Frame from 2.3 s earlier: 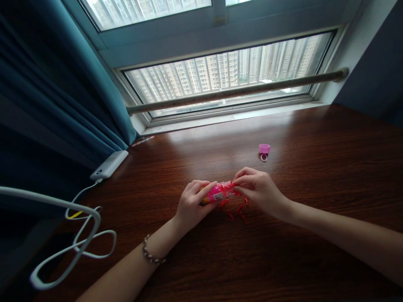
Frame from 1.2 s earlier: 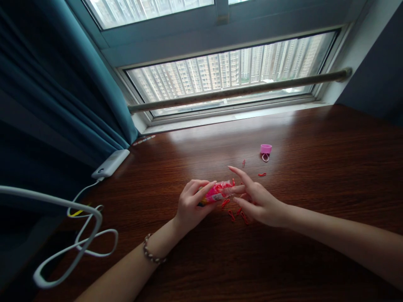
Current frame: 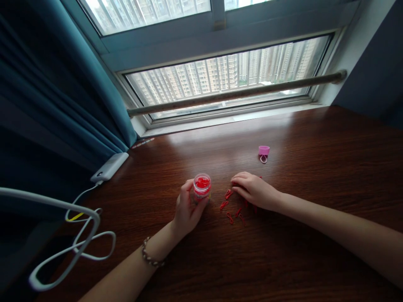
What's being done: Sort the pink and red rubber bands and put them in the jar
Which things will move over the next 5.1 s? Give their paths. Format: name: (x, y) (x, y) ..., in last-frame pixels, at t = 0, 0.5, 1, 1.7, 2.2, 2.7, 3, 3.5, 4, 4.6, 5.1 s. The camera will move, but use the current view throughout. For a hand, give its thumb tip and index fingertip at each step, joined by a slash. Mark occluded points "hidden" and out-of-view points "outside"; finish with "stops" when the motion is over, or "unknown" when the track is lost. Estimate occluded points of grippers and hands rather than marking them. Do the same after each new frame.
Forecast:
clear plastic jar of colorful rubber bands: (201, 190) (203, 189) (204, 189) (204, 189) (204, 189) (205, 189) (211, 193) (218, 198) (216, 196) (215, 198) (203, 191)
bunch of red rubber bands: (235, 207) (232, 210) (244, 203) (241, 212) (247, 208) (239, 211) (238, 213) (241, 189) (232, 194) (233, 201) (234, 207)
left hand: (205, 198)/(198, 182) (206, 198)/(200, 182) (206, 197)/(200, 183) (207, 197)/(201, 183) (207, 197)/(201, 183) (207, 197)/(202, 182) (212, 201)/(209, 186) (216, 203)/(218, 188) (217, 203)/(217, 188) (217, 205)/(217, 190) (208, 200)/(200, 184)
right hand: (235, 188)/(231, 186) (233, 211)/(233, 214) (254, 179)/(256, 177) (239, 221)/(237, 216) (257, 226)/(249, 198) (243, 217)/(238, 212) (243, 219)/(242, 219) (238, 193)/(237, 192) (237, 189)/(227, 187) (236, 206)/(222, 178) (239, 185)/(234, 181)

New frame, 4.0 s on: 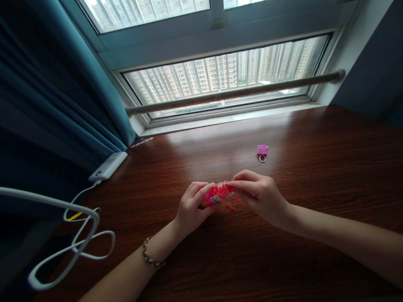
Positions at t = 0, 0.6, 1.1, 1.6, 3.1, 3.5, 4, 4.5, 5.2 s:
clear plastic jar of colorful rubber bands: (215, 195) (214, 196) (202, 190) (205, 190) (213, 196) (213, 189) (250, 175) (251, 185) (252, 181)
bunch of red rubber bands: (230, 193) (232, 200) (233, 206) (234, 200) (224, 192) (213, 184) hidden hidden hidden
left hand: (216, 202)/(216, 187) (217, 204)/(216, 189) (207, 199)/(199, 183) (208, 199)/(201, 182) (216, 204)/(214, 188) (218, 198)/(212, 181) (246, 180)/(235, 159) (245, 191)/(245, 185) (240, 182)/(235, 170)
right hand: (236, 188)/(226, 186) (235, 205)/(221, 177) (238, 184)/(233, 180) (233, 209)/(229, 195) (234, 194)/(228, 196) (233, 196)/(234, 172) (251, 188)/(249, 169) (256, 196)/(250, 176) (254, 194)/(250, 175)

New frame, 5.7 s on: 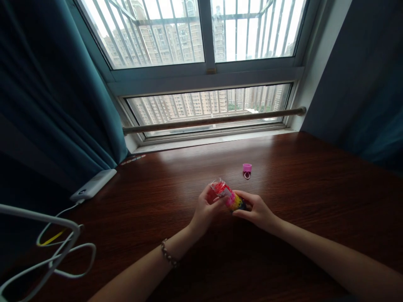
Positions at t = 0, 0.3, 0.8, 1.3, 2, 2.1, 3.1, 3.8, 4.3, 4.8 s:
clear plastic jar of colorful rubber bands: (228, 195) (205, 185) (206, 186) (209, 184) (212, 188) (213, 189) (212, 187) (214, 188) stops
pink jar lid with loop: (247, 169) (247, 169) (246, 168) (234, 177) (229, 184) (230, 186) stops
left hand: (226, 197)/(223, 188) (211, 184)/(205, 174) (213, 188)/(208, 180) (214, 189)/(207, 179) (217, 193)/(213, 183) (217, 195)/(214, 183) (215, 190)/(210, 181) (216, 194)/(213, 183) (217, 194)/(214, 183) (219, 195)/(215, 184)
right hand: (234, 214)/(229, 195) (243, 186)/(242, 179) (241, 170)/(248, 159) (233, 178)/(232, 173) (227, 189)/(227, 181) (228, 188)/(231, 187) (225, 192)/(227, 181) (226, 190)/(227, 178) (225, 193)/(224, 180) (228, 191)/(224, 183)

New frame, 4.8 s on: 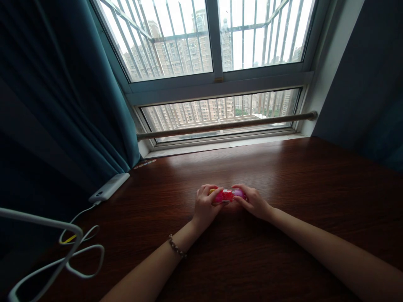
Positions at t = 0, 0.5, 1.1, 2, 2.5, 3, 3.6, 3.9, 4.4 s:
clear plastic jar of colorful rubber bands: (221, 196) (221, 196) (220, 192) (221, 192) (221, 193) (221, 195) (222, 195) (226, 196) (231, 195)
pink jar lid with loop: (239, 194) (239, 194) (234, 188) (235, 190) (235, 191) (236, 193) (222, 185) stops
right hand: (236, 198)/(232, 189) (235, 199)/(236, 184) (238, 194)/(239, 179) (236, 197)/(237, 180) (235, 198)/(232, 184) (234, 197)/(233, 191) (230, 209)/(230, 186) (227, 209)/(226, 192) (229, 207)/(232, 194)

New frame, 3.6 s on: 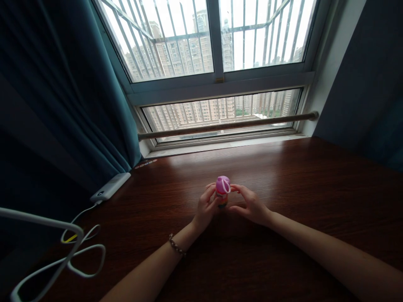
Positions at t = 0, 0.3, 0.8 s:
clear plastic jar of colorful rubber bands: (222, 195) (227, 196) (231, 195)

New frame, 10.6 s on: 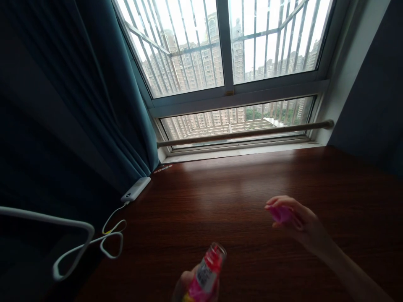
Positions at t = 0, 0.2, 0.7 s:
clear plastic jar of colorful rubber bands: hidden (204, 244) (185, 190)
pink jar lid with loop: (281, 215) (272, 205) (246, 195)
right hand: (272, 225)/(272, 211) (262, 208)/(267, 200) (241, 195)/(239, 188)

